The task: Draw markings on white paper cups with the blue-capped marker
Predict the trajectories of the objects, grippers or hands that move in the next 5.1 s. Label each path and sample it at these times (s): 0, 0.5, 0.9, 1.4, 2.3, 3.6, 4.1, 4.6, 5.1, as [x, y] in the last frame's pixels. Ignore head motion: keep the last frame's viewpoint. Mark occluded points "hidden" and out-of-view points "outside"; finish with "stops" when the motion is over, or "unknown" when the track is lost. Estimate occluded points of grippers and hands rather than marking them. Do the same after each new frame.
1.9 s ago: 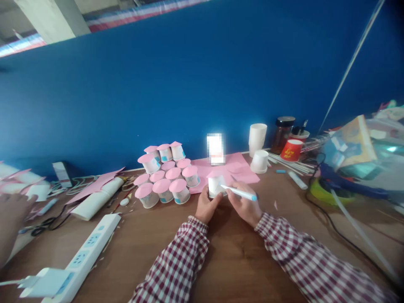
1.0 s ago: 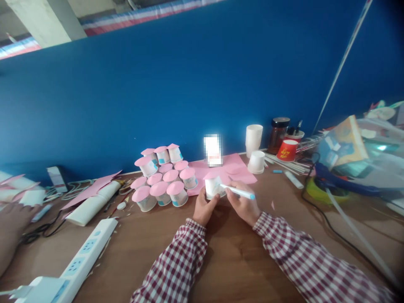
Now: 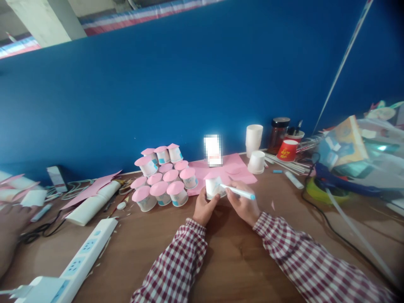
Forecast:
white marker with blue end: [238, 191] [238, 191] [238, 191] [238, 191] [239, 191] [233, 198] stops

